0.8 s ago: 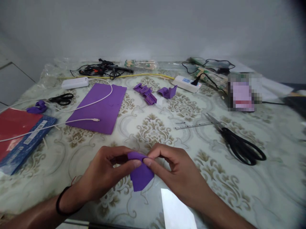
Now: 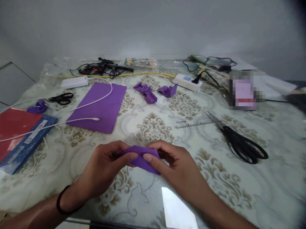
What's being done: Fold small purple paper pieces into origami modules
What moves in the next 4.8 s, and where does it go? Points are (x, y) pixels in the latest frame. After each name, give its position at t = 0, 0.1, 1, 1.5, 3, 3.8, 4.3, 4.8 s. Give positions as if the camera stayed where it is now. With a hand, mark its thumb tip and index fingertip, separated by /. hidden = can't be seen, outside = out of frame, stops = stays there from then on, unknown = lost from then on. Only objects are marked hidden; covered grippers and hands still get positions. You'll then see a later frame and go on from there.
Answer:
small folded purple paper: (142, 158) (140, 155) (139, 168) (141, 162) (143, 158) (143, 162) (142, 162) (142, 176)
left hand: (138, 154)/(135, 159) (137, 152)/(133, 158) (136, 157)/(138, 168) (140, 161)/(141, 162) (136, 155)/(137, 158) (138, 157)/(142, 152) (136, 154)/(136, 163) (137, 162)/(137, 171)
right hand: (142, 154)/(144, 158) (144, 152)/(151, 163) (143, 157)/(141, 162) (145, 152)/(142, 154) (152, 146)/(152, 152) (146, 153)/(145, 156) (145, 152)/(145, 157) (140, 161)/(141, 170)

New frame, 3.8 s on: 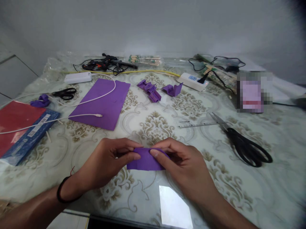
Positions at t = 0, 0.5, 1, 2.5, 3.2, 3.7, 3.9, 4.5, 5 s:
small folded purple paper: (145, 160) (145, 159) (144, 174) (148, 175) (147, 151) (144, 170) (143, 173) (142, 169) (145, 168)
left hand: (141, 154)/(145, 150) (138, 152)/(138, 160) (139, 159)/(140, 168) (140, 160)/(135, 171) (140, 154)/(139, 155) (141, 155)/(142, 157) (137, 153)/(139, 155) (143, 162)/(139, 151) (142, 156)/(139, 155)
right hand: (149, 150)/(148, 154) (149, 150)/(148, 155) (143, 159)/(143, 167) (147, 155)/(147, 165) (145, 151)/(144, 151) (146, 155)/(145, 160) (148, 156)/(143, 155) (151, 162)/(143, 165) (146, 156)/(143, 159)

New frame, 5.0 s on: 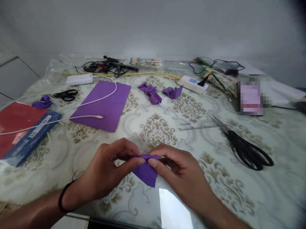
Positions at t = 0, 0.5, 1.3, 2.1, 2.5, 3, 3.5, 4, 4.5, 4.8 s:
small folded purple paper: (146, 170) (145, 171) (143, 181) (140, 163) (142, 157) (147, 149) (146, 148) stops
left hand: (143, 159)/(140, 157) (141, 157)/(141, 167) (141, 164)/(139, 176) (137, 146)/(134, 159) (134, 150)/(137, 154) (145, 162)/(146, 163) (146, 160)/(146, 164) (144, 159)/(142, 161) (146, 158)/(132, 138) (145, 159)/(147, 164)
right hand: (147, 158)/(145, 161) (146, 158)/(146, 163) (145, 161)/(149, 177) (152, 156)/(140, 148) (141, 173)/(134, 164) (145, 155)/(151, 167) (146, 151)/(158, 159) (141, 158)/(147, 165) (142, 157)/(148, 164) (143, 158)/(148, 163)

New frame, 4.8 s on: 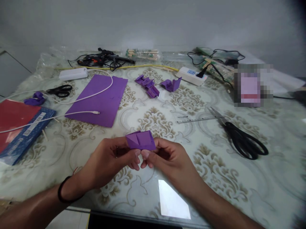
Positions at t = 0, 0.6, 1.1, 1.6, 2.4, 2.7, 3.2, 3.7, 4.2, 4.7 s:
small folded purple paper: (141, 141) (139, 156) (138, 160) (141, 159) (141, 142) (140, 143) (141, 140) (140, 141) (143, 143) (140, 140)
left hand: (142, 152)/(144, 157) (139, 152)/(137, 157) (142, 155)/(140, 160) (139, 151)/(138, 160) (136, 147)/(128, 132) (137, 150)/(129, 136) (133, 145)/(135, 141) (130, 146)/(140, 144) (132, 141)/(129, 137) (130, 143)/(123, 127)
right hand: (139, 151)/(145, 156) (136, 164)/(148, 168) (137, 154)/(147, 165) (141, 149)/(143, 160) (145, 143)/(149, 132) (146, 146)/(152, 144) (147, 145)/(152, 139) (153, 142)/(147, 139) (149, 141)/(150, 148) (145, 148)/(151, 149)

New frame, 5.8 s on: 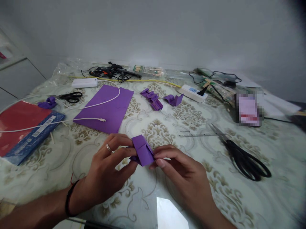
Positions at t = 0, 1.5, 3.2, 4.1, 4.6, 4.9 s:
small folded purple paper: (142, 151) (153, 170) (150, 161) (145, 166) (147, 169) (146, 171)
left hand: (132, 153)/(138, 157) (141, 170)/(157, 172) (143, 164)/(140, 165) (146, 166)/(146, 176) unknown
right hand: (155, 158)/(153, 160) (167, 170)/(170, 162) (152, 162)/(156, 153) (146, 165)/(147, 172) (149, 163)/(153, 173) (148, 163)/(150, 176)

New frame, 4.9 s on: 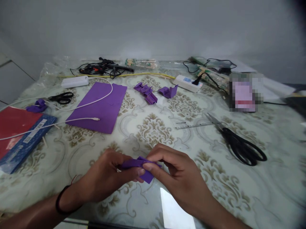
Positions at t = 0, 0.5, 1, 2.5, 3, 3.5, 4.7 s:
small folded purple paper: (141, 168) (140, 168) (142, 157) (142, 161) (138, 164) (138, 162) (137, 165)
left hand: (143, 169)/(143, 180) (146, 171)/(145, 185) (140, 160)/(138, 166) unknown
right hand: (141, 160)/(144, 173) (141, 162)/(142, 173) (144, 155)/(146, 159) (139, 158)/(153, 171) (136, 161)/(149, 171) (139, 158)/(143, 166) (149, 162)/(145, 169)

